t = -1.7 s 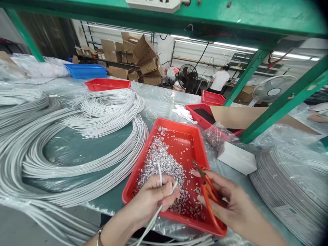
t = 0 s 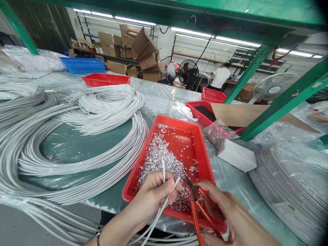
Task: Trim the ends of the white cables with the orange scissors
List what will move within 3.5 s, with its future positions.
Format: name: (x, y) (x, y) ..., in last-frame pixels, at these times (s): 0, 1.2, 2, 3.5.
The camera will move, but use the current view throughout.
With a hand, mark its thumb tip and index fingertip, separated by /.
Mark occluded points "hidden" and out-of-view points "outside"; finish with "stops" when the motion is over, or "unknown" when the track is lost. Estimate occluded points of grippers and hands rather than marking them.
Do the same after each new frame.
orange-handled scissors: (199, 205) (210, 183) (197, 207) (207, 188)
left hand: (176, 178)/(179, 190) (178, 181)/(178, 195) (178, 180)/(180, 194) (175, 182)/(168, 199)
right hand: (206, 224)/(198, 182) (201, 194)/(201, 174) (207, 228)/(193, 187) (204, 196)/(198, 179)

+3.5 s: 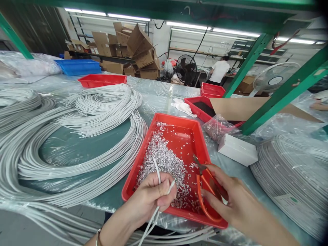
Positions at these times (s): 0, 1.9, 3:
orange-handled scissors: (206, 184) (209, 174) (244, 199)
pair of white cable ends: (160, 202) (164, 224) hidden
left hand: (172, 180)/(167, 197) (158, 190)/(172, 205) (108, 165)/(107, 150)
right hand: (203, 192)/(197, 176) (203, 175)/(204, 175) (191, 166)/(192, 142)

